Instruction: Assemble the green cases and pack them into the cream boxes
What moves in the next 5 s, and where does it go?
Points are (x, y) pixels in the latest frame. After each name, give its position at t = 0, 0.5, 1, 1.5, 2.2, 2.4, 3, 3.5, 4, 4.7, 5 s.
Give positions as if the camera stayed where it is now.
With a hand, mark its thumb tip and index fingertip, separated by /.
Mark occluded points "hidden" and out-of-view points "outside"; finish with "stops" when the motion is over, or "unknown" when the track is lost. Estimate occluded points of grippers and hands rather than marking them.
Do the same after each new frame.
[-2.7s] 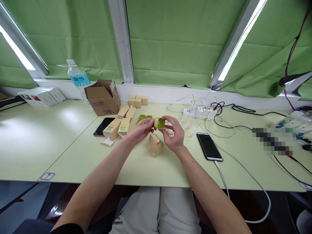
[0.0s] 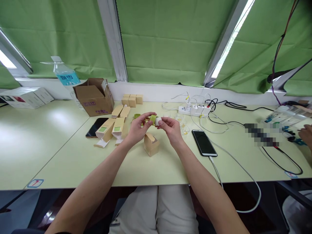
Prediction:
white egg-shaped insert: (158, 122) (159, 121) (159, 121) (155, 120) (152, 122) stops
right hand: (157, 121)/(157, 120) (157, 120)/(157, 120) (158, 120)/(157, 119) (155, 119)/(153, 122) (156, 125)/(150, 119) (155, 126)/(150, 119) (157, 126)/(150, 118) (157, 126)/(151, 116) stops

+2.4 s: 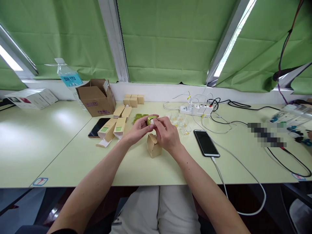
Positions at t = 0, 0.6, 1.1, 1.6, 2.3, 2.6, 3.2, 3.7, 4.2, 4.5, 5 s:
green plastic case: (151, 120) (151, 119) (151, 120) (151, 120) (151, 120) (151, 120) (151, 119) (141, 111) (143, 112) (146, 114) (155, 121)
white egg-shaped insert: (153, 122) (153, 123) (154, 121) (153, 121) (153, 121) (153, 121) (153, 122) (145, 111) (148, 112) (150, 114) hidden
clear plastic cover: hidden hidden hidden hidden hidden hidden hidden (181, 126) (175, 123) (161, 120) (160, 123)
left hand: (155, 125)/(159, 117) (153, 122)/(158, 115) (155, 124)/(157, 115) (156, 123)/(158, 115) (157, 123)/(157, 115) (157, 123)/(157, 115) (152, 123)/(157, 115) (145, 116)/(141, 107) (147, 118)/(143, 107) (149, 120)/(145, 109) (154, 127)/(158, 116)
right hand: (156, 126)/(151, 119) (158, 126)/(151, 118) (158, 126)/(151, 116) (158, 126)/(152, 116) (156, 126)/(151, 116) (155, 126)/(152, 114) (156, 126)/(152, 113) (181, 127)/(182, 124) (176, 126)/(178, 127) (157, 124)/(165, 113) (157, 126)/(157, 117)

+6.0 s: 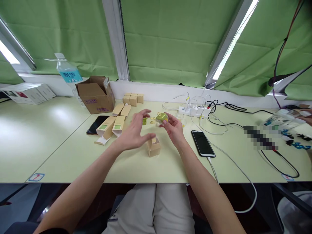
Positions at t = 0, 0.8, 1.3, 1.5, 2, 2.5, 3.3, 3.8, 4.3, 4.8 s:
green plastic case: (162, 118) (166, 117) (163, 119) (156, 124) (154, 129) (152, 134) hidden hidden hidden hidden
clear plastic cover: (160, 121) (162, 119) (158, 123) (150, 126) hidden hidden hidden hidden hidden hidden
small cream cardboard box: (154, 147) (151, 133) (151, 134) (152, 136) stops
left hand: (155, 136)/(152, 113) (149, 134)/(151, 124) (147, 131)/(150, 126) (147, 131)/(152, 129) (145, 132)/(151, 123) (145, 133)/(151, 122) (152, 132)/(150, 128) (143, 136)/(148, 131) stops
right hand: (162, 121)/(164, 113) (166, 121)/(167, 114) (161, 123)/(162, 115) (152, 130)/(154, 119) (154, 135)/(151, 125) (154, 135)/(150, 131) (153, 132)/(154, 128) (151, 137)/(152, 134) (153, 135)/(152, 135) (153, 135)/(150, 137)

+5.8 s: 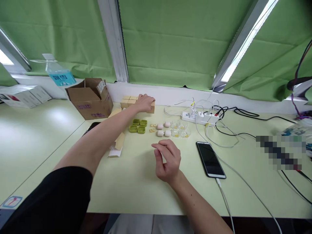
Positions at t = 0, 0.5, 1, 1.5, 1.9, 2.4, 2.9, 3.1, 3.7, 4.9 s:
green plastic case: (141, 129) (141, 129) (141, 129) (141, 129) (142, 133) (136, 141) (143, 138) (150, 133) (152, 143) (153, 145)
small yellow plastic clip: (153, 130) (153, 130) (153, 130) (153, 130) (153, 130) (155, 132) (157, 135) (164, 135) (157, 143) (156, 145)
left hand: (152, 109)/(154, 104) (157, 114)/(156, 109) (157, 111)/(152, 103) (141, 121)/(143, 118) (140, 135)/(141, 136) (136, 145)/(138, 138) (145, 143)/(146, 130) (151, 139)/(154, 126) (150, 145)/(155, 133) (151, 146)/(156, 136)
right hand: (158, 150)/(151, 147) (154, 155)/(147, 149) (156, 151)/(150, 148) (156, 145)/(155, 149) (162, 140)/(159, 141) (153, 131)/(150, 132) (159, 130)/(161, 131) (167, 132)/(168, 132) (160, 143)/(154, 142) (158, 146)/(155, 145)

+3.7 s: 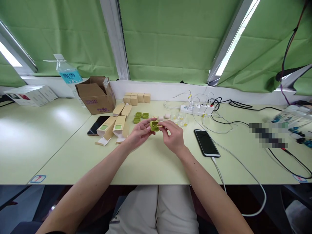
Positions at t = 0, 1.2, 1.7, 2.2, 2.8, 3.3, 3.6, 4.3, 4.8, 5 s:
green plastic case: (155, 126) (156, 127) (155, 125) (155, 126) (156, 124) (153, 122) (146, 120) (148, 121) (152, 123) (153, 123)
white egg-shaped insert: (168, 123) (168, 123) (168, 123) (168, 123) (168, 123) (168, 123) (168, 123) (168, 124) (160, 124) (159, 125)
left hand: (153, 127)/(156, 119) (154, 128)/(157, 122) (153, 127)/(155, 122) (153, 128)/(156, 122) (152, 127)/(155, 122) (154, 127)/(152, 118) (151, 125)/(145, 116) (149, 122)/(148, 116) (152, 122)/(152, 117) (155, 124)/(154, 118)
right hand: (161, 126)/(156, 125) (160, 129)/(156, 128) (157, 130)/(152, 128) (157, 131)/(151, 127) (157, 129)/(152, 127) (158, 128)/(155, 125) (171, 126)/(168, 124) (172, 127)/(168, 121) (159, 123)/(158, 122) (158, 124)/(158, 125)

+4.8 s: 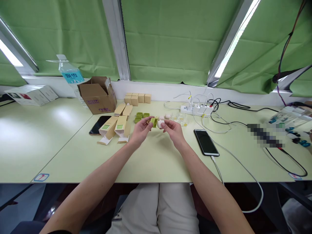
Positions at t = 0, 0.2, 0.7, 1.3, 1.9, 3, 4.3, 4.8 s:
left hand: (154, 122)/(154, 117) (156, 124)/(155, 118) (159, 127)/(157, 120) (161, 128)/(156, 117) (159, 128)/(160, 126) (161, 129)/(161, 121) stops
right hand: (160, 123)/(159, 122) (160, 123)/(159, 124) (161, 123)/(159, 124) (158, 123)/(157, 124) (161, 129)/(154, 123) stops

